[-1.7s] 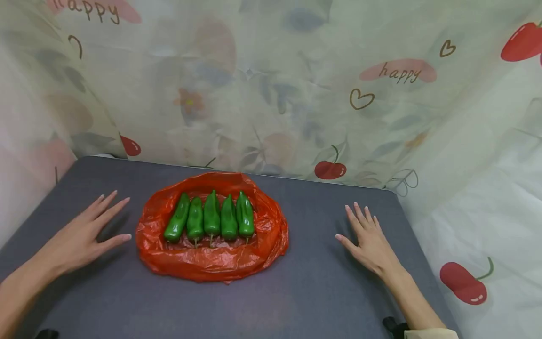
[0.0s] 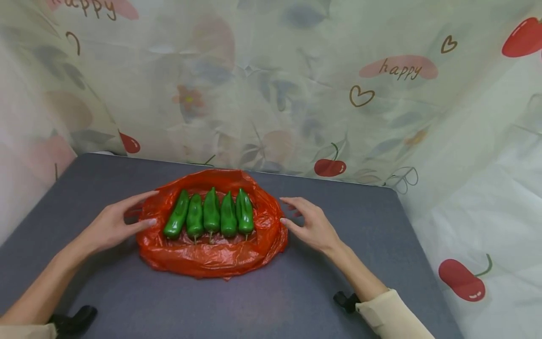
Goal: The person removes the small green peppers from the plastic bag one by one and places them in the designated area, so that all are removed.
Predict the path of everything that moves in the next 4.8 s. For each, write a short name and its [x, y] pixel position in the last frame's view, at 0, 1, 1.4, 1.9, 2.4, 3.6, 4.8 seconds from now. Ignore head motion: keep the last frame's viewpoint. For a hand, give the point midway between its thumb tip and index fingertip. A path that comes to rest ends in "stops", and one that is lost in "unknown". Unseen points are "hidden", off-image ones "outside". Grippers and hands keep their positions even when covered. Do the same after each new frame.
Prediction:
small green pepper: [244, 212] [244, 212] [244, 212] [244, 211] [243, 209] [250, 195] [289, 191]
right hand: [280, 209] [254, 207] [248, 207] [243, 210] [244, 209] [253, 199] [289, 193]

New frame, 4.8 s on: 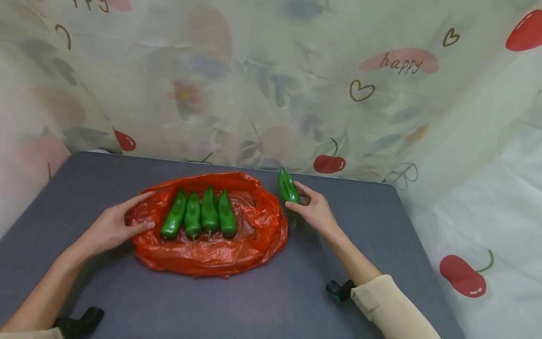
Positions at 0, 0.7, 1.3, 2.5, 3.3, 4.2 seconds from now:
small green pepper: [289, 188] [301, 186] stops
right hand: [289, 191] [300, 190] [304, 190] [307, 187] [285, 191] [249, 203]

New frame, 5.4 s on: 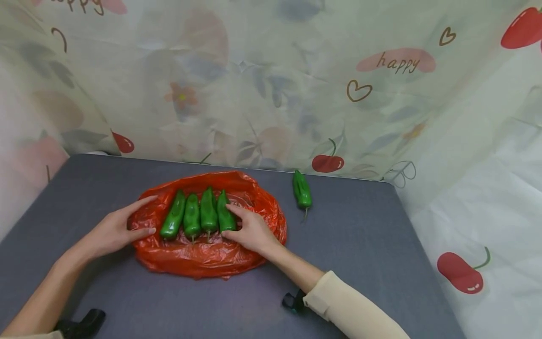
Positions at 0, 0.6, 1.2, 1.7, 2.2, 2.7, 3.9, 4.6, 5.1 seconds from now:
small green pepper: [225, 214] [226, 213] [226, 212] [229, 211] [235, 209] [246, 206] [288, 198] [308, 192] [317, 186]
right hand: [225, 217] [225, 216] [227, 214] [230, 212] [239, 212] [252, 212] [292, 205] [313, 198] [318, 192]

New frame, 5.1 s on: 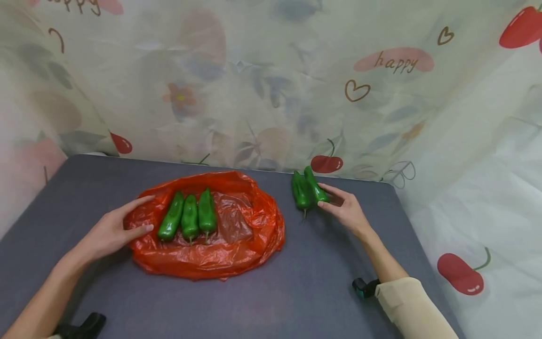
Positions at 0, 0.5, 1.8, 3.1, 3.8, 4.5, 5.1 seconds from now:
right hand: [316, 193] [321, 191] [316, 194] [304, 189] [277, 190] [250, 200] [233, 206]

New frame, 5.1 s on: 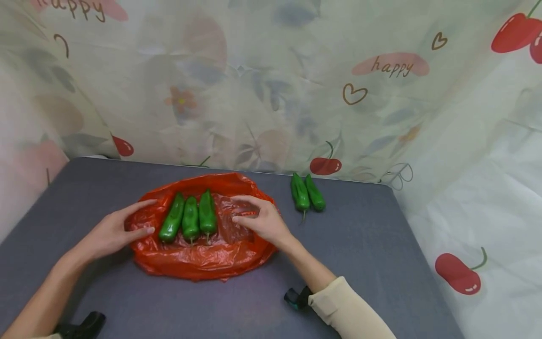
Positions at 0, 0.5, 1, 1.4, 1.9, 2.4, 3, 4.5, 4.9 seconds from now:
small green pepper: [207, 214] [207, 214] [207, 214] [207, 212] [207, 212] [207, 212] [209, 211] [235, 199] [248, 198]
right hand: [233, 207] [219, 210] [210, 212] [207, 214] [205, 216] [206, 215] [210, 213] [238, 204] [250, 204]

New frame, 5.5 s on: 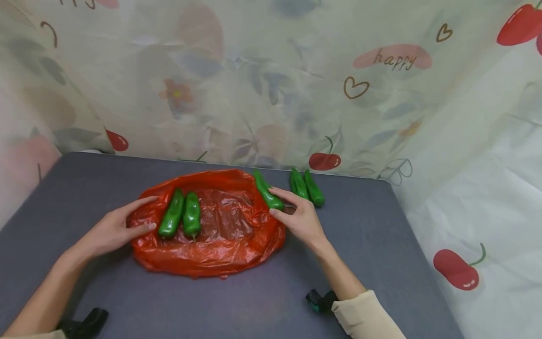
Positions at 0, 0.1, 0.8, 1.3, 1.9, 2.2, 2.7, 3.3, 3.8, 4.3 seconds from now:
small green pepper: [268, 194] [273, 193] [302, 190] [318, 184] [329, 185] [330, 187] stops
right hand: [270, 199] [275, 200] [302, 196] [319, 189] [327, 190] [327, 191] [325, 194] [327, 195] [332, 188] [319, 187]

